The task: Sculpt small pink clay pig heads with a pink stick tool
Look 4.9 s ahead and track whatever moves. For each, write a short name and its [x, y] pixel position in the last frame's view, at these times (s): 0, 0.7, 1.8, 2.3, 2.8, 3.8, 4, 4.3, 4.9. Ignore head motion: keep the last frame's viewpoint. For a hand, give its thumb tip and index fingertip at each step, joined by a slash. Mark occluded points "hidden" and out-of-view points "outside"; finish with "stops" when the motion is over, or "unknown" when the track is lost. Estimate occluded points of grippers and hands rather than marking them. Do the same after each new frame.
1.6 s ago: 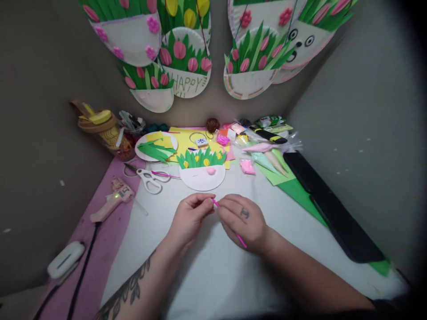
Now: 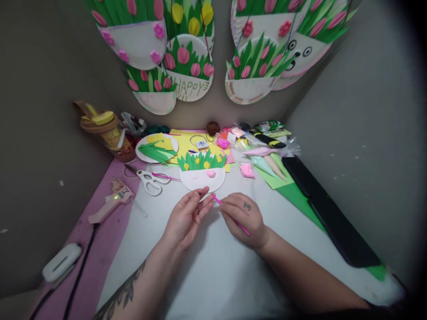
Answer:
pink stick tool: [232, 216] [224, 199] hidden [222, 200] stops
left hand: [201, 191]/[203, 192] [202, 191]/[204, 195] [183, 181]/[184, 183] [177, 183]/[180, 184] [177, 184]/[181, 185] [188, 183]/[187, 189] [193, 186]/[195, 196] [213, 198]/[214, 206] [182, 189]/[204, 186]
right hand: [225, 212]/[216, 209] [227, 200]/[218, 192] [208, 206]/[208, 207] [202, 203]/[199, 205] [199, 205]/[200, 207] [218, 200]/[211, 201] [217, 201]/[211, 201] [217, 203]/[212, 198] [207, 217]/[198, 216]

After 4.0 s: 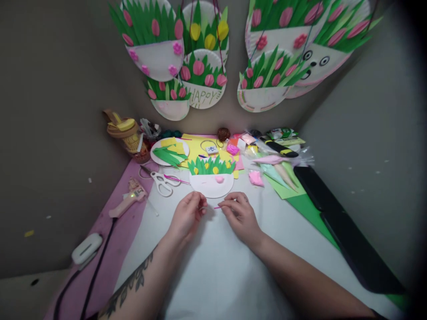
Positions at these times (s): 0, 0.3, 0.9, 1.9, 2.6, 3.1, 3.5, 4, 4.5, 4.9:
left hand: [202, 191]/[204, 200] [221, 204]/[221, 211] [192, 192]/[213, 190] [182, 191]/[206, 188] [180, 191]/[206, 186] [180, 190]/[206, 185] [181, 189]/[206, 185] [181, 190]/[206, 184] [180, 189]/[204, 184] [181, 191]/[208, 184]
right hand: [225, 206]/[219, 206] [225, 209]/[220, 203] [214, 221]/[206, 220] [206, 247]/[199, 221] [206, 247]/[198, 224] [205, 243]/[200, 224] [204, 245]/[200, 226] [203, 245]/[199, 224] [203, 243]/[199, 227] [209, 234]/[201, 217]

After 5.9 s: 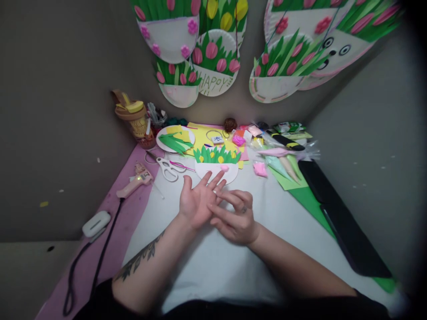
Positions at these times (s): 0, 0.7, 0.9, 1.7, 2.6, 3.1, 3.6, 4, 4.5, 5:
pink stick tool: [234, 192] [234, 192] [234, 192] [234, 192] [234, 192] [235, 191] [235, 190] [245, 186] stops
tiny dark clay ball: hidden [205, 206] [202, 204] [187, 190] [207, 191] [221, 191] [211, 182] [221, 190] stops
left hand: [186, 173]/[212, 169] [185, 173]/[213, 167] [182, 172]/[210, 165] [165, 170]/[190, 158] [198, 175]/[218, 177] [224, 191]/[222, 198] [214, 181]/[214, 185] [223, 188]/[221, 192] [225, 190]/[221, 197] [226, 191]/[222, 198]
right hand: [213, 217]/[208, 205] [224, 220]/[216, 196] [232, 216]/[226, 194] [213, 199]/[209, 200] [216, 199]/[211, 199] [226, 193]/[222, 190] [233, 188]/[231, 190] [248, 183]/[247, 184] [237, 189]/[235, 187] [235, 187]/[235, 188]

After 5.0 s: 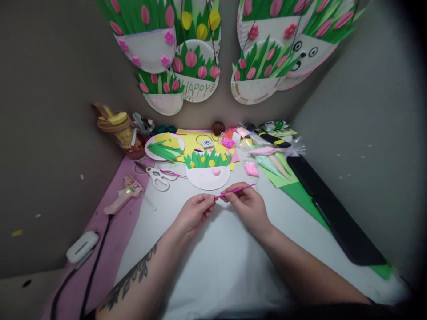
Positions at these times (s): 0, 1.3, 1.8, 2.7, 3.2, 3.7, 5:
left hand: [218, 197]/[215, 204] [219, 198]/[218, 201] [218, 197]/[217, 200] [204, 191]/[195, 177] [202, 200]/[205, 178] [194, 203]/[206, 179] [203, 196]/[197, 177]
right hand: [226, 192]/[227, 193] [225, 197]/[222, 198] [229, 195]/[226, 196] [232, 187]/[234, 187] [228, 191]/[229, 191] [230, 190]/[231, 190] [230, 192]/[227, 193]

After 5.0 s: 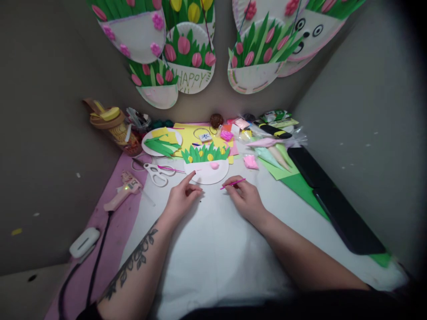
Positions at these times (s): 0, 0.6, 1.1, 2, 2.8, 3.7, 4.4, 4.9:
pink stick tool: [234, 183] [220, 194] [219, 191] [219, 191] hidden hidden hidden hidden
left hand: [200, 190]/[195, 172] [190, 180]/[188, 180] [190, 181]/[186, 184] [199, 187]/[200, 195] [187, 178]/[206, 175] [178, 154]/[202, 148] [173, 152]/[198, 145] [170, 151]/[200, 142]
right hand: [228, 186]/[224, 187] [229, 193]/[217, 191] [219, 194]/[213, 193] [215, 196]/[208, 192] [207, 203]/[198, 200] [199, 204]/[194, 182] [195, 205]/[189, 184] [194, 206]/[186, 184]

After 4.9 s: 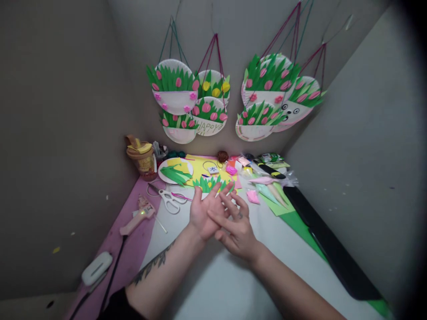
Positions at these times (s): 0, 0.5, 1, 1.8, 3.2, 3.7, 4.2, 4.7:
right hand: [217, 236]/[210, 215] [216, 233]/[211, 214] [217, 232]/[211, 215] [215, 233]/[209, 215] [222, 243]/[213, 219] [222, 240]/[213, 217] [221, 230]/[214, 217] [221, 224]/[215, 216]

